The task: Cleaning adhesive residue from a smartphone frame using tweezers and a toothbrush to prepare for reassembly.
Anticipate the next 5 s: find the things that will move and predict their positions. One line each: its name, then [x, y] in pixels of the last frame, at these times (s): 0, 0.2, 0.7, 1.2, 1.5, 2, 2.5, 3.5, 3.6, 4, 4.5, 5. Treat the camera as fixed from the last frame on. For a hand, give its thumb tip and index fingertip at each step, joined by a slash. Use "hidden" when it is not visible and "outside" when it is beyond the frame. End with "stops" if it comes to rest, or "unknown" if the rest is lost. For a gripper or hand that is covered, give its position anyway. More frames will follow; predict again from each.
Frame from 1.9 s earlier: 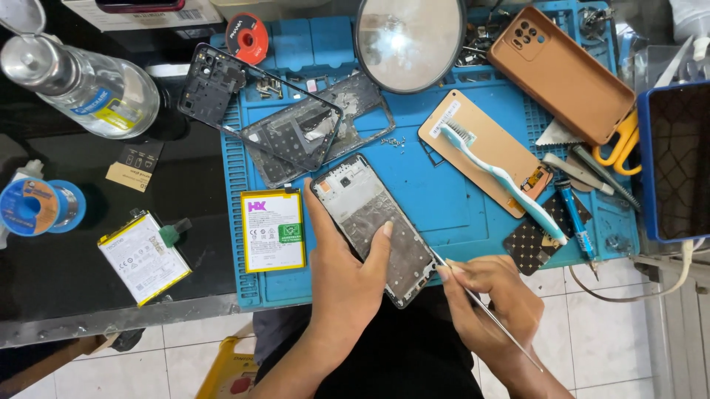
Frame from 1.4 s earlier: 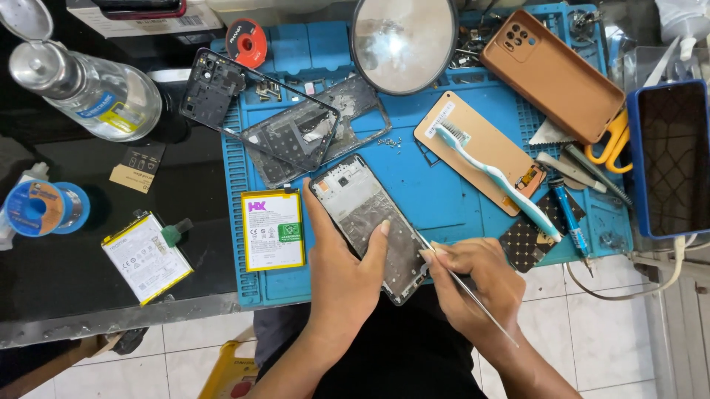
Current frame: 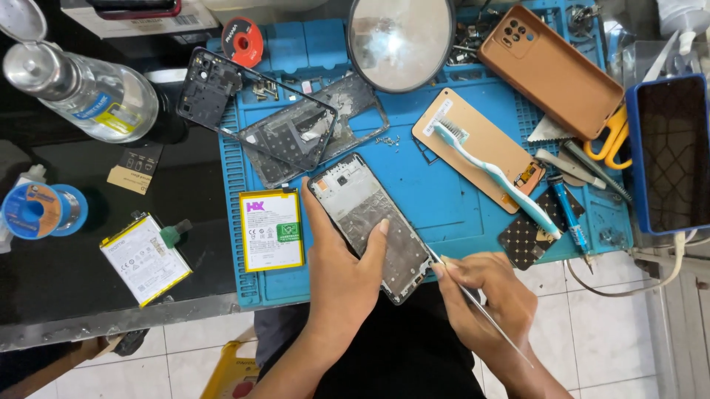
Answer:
metal tweezers: [479, 306] [492, 320] [462, 278] [459, 276] [454, 267] [455, 270] [458, 272] [460, 255] [459, 254] [458, 253] [458, 253] [458, 263]
right hand: [437, 264]/[448, 270] [448, 277]/[462, 284] [421, 242]/[440, 256] [417, 241]/[432, 253] [411, 233]/[426, 242] [413, 239]/[427, 247] [416, 241]/[431, 249] [414, 230]/[428, 227] [413, 228]/[427, 226] [413, 228]/[426, 226] [411, 228]/[425, 226] [414, 228]/[425, 238]

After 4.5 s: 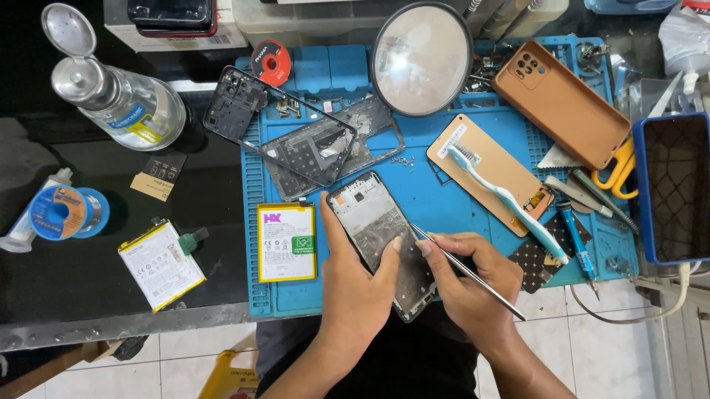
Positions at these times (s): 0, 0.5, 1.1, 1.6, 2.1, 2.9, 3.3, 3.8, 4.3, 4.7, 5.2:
metal tweezers: [468, 273] [468, 282] [457, 270] [462, 275] [478, 302] [474, 291] [488, 312] [486, 307] [494, 301] [485, 300] [483, 304]
right hand: [423, 246]/[437, 244] [425, 246]/[437, 256] [415, 239]/[426, 242] [420, 244]/[432, 253] [434, 268]/[444, 273] [431, 257]/[443, 265] [443, 280]/[455, 281] [440, 273]/[455, 280] [445, 276]/[459, 274] [438, 273]/[454, 272] [437, 273]/[449, 271]

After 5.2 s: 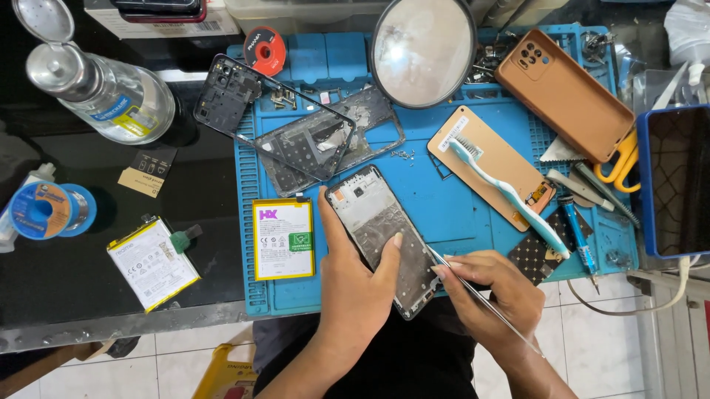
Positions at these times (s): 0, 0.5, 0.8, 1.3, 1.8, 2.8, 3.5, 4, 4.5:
metal tweezers: [485, 301] [471, 293] [474, 301] [469, 305] [476, 318] [484, 299] [471, 288] [463, 262] [454, 249]
right hand: [438, 269]/[450, 268] [424, 254]/[441, 262] [429, 262]/[443, 270] [429, 263]/[443, 274] [433, 274]/[453, 290] [436, 263]/[451, 271] [426, 252]/[440, 262] [416, 230]/[429, 236] [408, 220]/[424, 228]

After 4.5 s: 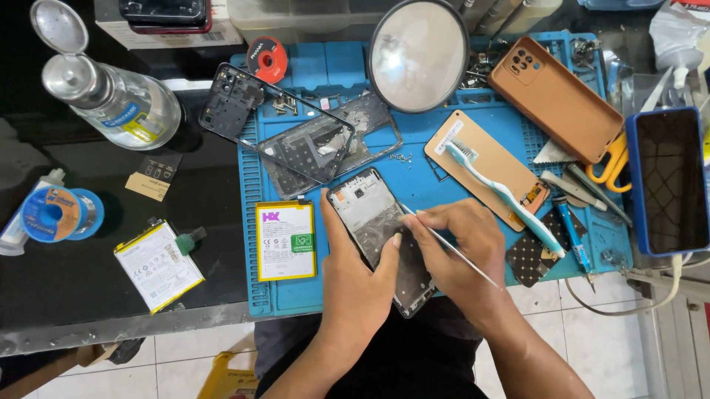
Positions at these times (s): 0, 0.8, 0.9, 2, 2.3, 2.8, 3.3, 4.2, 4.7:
metal tweezers: [450, 247] [468, 266] [466, 265] [459, 265] [458, 265] [455, 245] [478, 233] [528, 230] [501, 289]
teal and white toothbrush: [505, 197] [505, 197] [505, 197] [505, 197] [505, 197] [505, 197] [505, 197] [505, 196] [469, 250]
right hand: [407, 220]/[421, 227] [422, 246]/[437, 240] [423, 245]/[437, 239] [413, 228]/[427, 241] [413, 230]/[430, 243] [408, 217]/[423, 226] [437, 199]/[434, 190] [499, 213]/[511, 189] [479, 271]/[457, 235]

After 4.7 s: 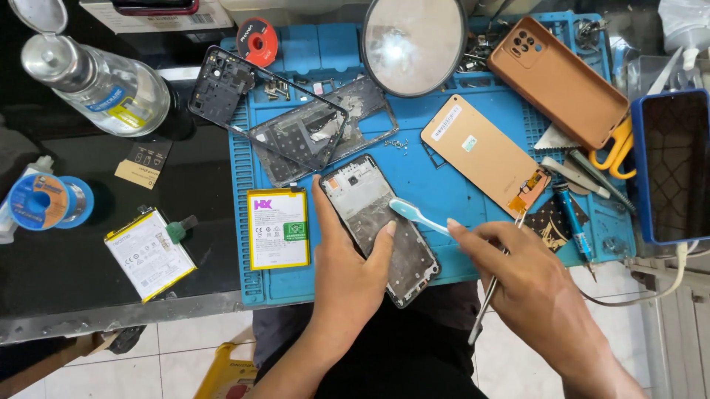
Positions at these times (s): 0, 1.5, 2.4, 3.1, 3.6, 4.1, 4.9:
gray smartphone chassis with metal plate: [378, 229] [299, 228] [278, 231] [298, 230] [323, 233] [317, 231] [343, 227]
metal tweezers: [496, 277] [544, 338] [513, 338] [563, 340] [578, 330] [582, 329] [517, 349]
teal and white toothbrush: [464, 237] [497, 317] [478, 307] [521, 292] [537, 284] [537, 284] [483, 308]
left hand: [388, 226]/[312, 174] [306, 228]/[210, 192] [287, 229]/[185, 198] [307, 227]/[212, 190] [332, 232]/[245, 188] [327, 231]/[235, 190] [360, 235]/[264, 190]
right hand: [475, 259]/[451, 222] [509, 327]/[473, 301] [481, 319]/[461, 285] [529, 309]/[512, 267] [542, 297]/[529, 261] [550, 304]/[528, 264] [486, 320]/[476, 287]

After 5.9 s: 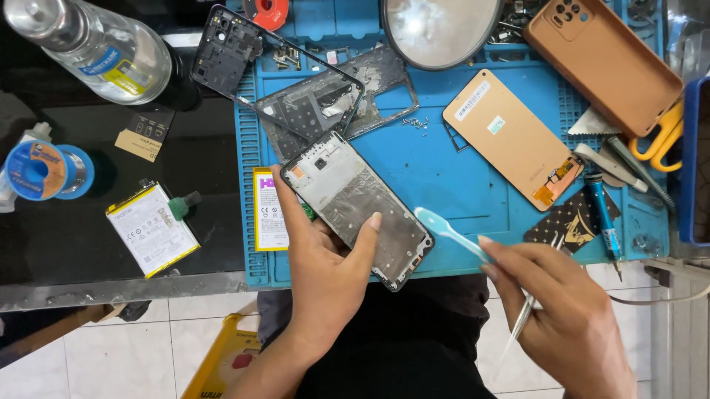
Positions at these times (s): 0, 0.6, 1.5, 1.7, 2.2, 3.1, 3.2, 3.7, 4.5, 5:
gray smartphone chassis with metal plate: [357, 211] [347, 205] [345, 197] [346, 197] [354, 211] [382, 236] [386, 243] [393, 261] [388, 254] [385, 253]
metal tweezers: [528, 304] [522, 349] [538, 345] [540, 344] [618, 371] [617, 350] [619, 349] [584, 353] [544, 250] [563, 307]
teal and white toothbrush: [488, 258] [477, 321] [499, 302] [499, 303] [575, 300] [564, 288] [562, 291] [530, 304] [524, 211] [520, 208]
left hand: [373, 214]/[275, 161] [364, 214]/[255, 166] [362, 209]/[249, 163] [364, 210]/[252, 163] [367, 221]/[263, 164] [386, 236]/[319, 156] [384, 241]/[315, 159] [396, 268]/[307, 174] [390, 245]/[340, 180] [386, 244]/[332, 185]
right hand: [491, 269]/[486, 241] [477, 327]/[464, 303] [494, 300]/[493, 286] [498, 304]/[494, 287] [571, 311]/[582, 280] [556, 297]/[571, 266] [557, 300]/[575, 272] [525, 303]/[522, 284] [511, 215]/[519, 202] [541, 277]/[497, 269]

